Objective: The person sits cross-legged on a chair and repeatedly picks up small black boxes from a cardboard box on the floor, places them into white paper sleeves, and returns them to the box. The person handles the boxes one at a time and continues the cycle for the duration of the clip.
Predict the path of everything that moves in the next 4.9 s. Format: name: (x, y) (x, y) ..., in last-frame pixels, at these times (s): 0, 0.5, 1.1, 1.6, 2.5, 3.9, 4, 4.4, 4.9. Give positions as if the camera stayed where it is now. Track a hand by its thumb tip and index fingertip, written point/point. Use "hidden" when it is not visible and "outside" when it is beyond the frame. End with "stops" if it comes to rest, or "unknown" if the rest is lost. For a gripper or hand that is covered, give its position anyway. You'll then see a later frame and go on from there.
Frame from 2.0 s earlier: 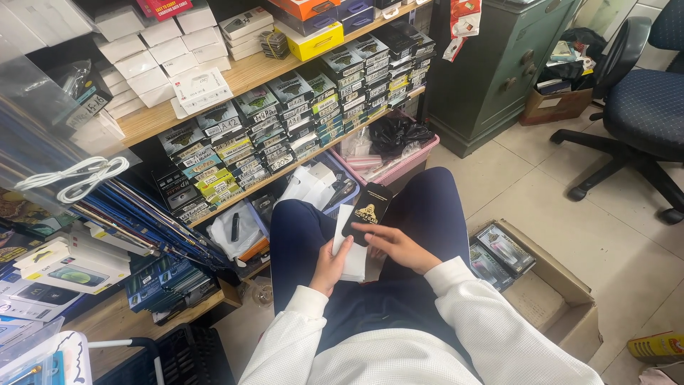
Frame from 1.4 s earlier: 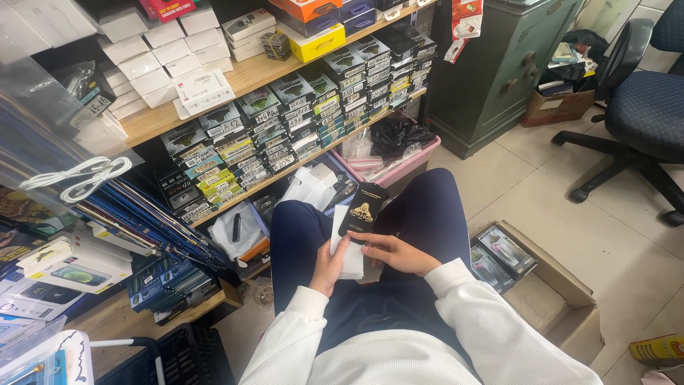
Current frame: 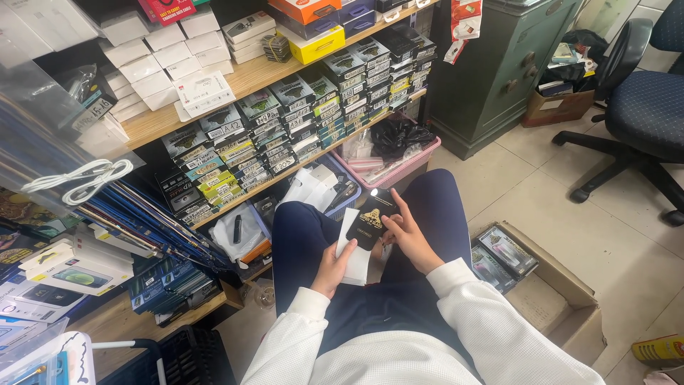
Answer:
left hand: (359, 238)/(360, 251) (353, 238)/(358, 247) (360, 239)/(362, 251) (360, 239)/(362, 251) (363, 242)/(364, 254) (355, 238)/(358, 249) (357, 237)/(359, 250) (364, 241)/(365, 253) (355, 231)/(360, 236)
right hand: (384, 217)/(390, 192) (365, 249)/(352, 238) (371, 229)/(368, 201) (371, 226)/(366, 209) (379, 219)/(375, 201) (369, 236)/(358, 223) (375, 224)/(375, 199) (378, 223)/(374, 214) (370, 224)/(373, 230)

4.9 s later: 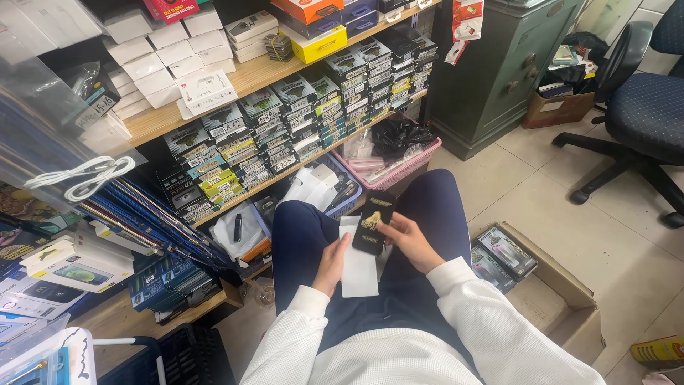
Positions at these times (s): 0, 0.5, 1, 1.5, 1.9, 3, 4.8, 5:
black flat pack with gold logo: (373, 221) (388, 203) (379, 209) (369, 223) (370, 227) (376, 240) (519, 324) (515, 322)
stack of white paper sleeves: (358, 260) (357, 258) (357, 258) (356, 258) (357, 260) (355, 255) hidden (352, 246)
white paper sleeve: hidden (361, 267) (360, 269) (360, 270) (359, 273) (374, 242) (520, 325) (517, 322)
left hand: (356, 230)/(361, 235) (361, 240)/(365, 251) (361, 239)/(366, 253) (363, 240)/(367, 254) (365, 242)/(368, 257) (352, 238)/(362, 240) unknown
right hand: (371, 223)/(374, 229) (394, 210)/(393, 198) (386, 217)/(386, 203) (375, 231)/(367, 227) (382, 226)/(382, 202) (388, 220)/(388, 208) (498, 323)/(508, 319) (503, 322)/(512, 320)

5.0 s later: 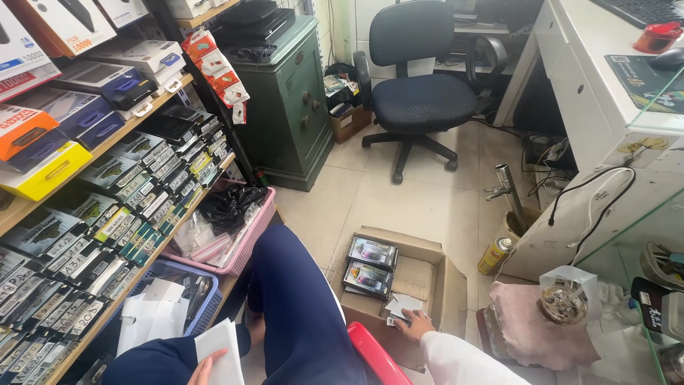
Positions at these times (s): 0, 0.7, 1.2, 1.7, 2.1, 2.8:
left hand: (206, 359)/(228, 353) (214, 365)/(222, 351) (220, 366)/(220, 355) (210, 367)/(202, 352) (217, 369)/(220, 363) (216, 362)/(223, 364)
right hand: (395, 318)/(402, 309) (344, 248)/(344, 244) (219, 336)/(217, 323) (220, 317)/(217, 304) (226, 304)/(226, 315) (218, 305)/(215, 308)

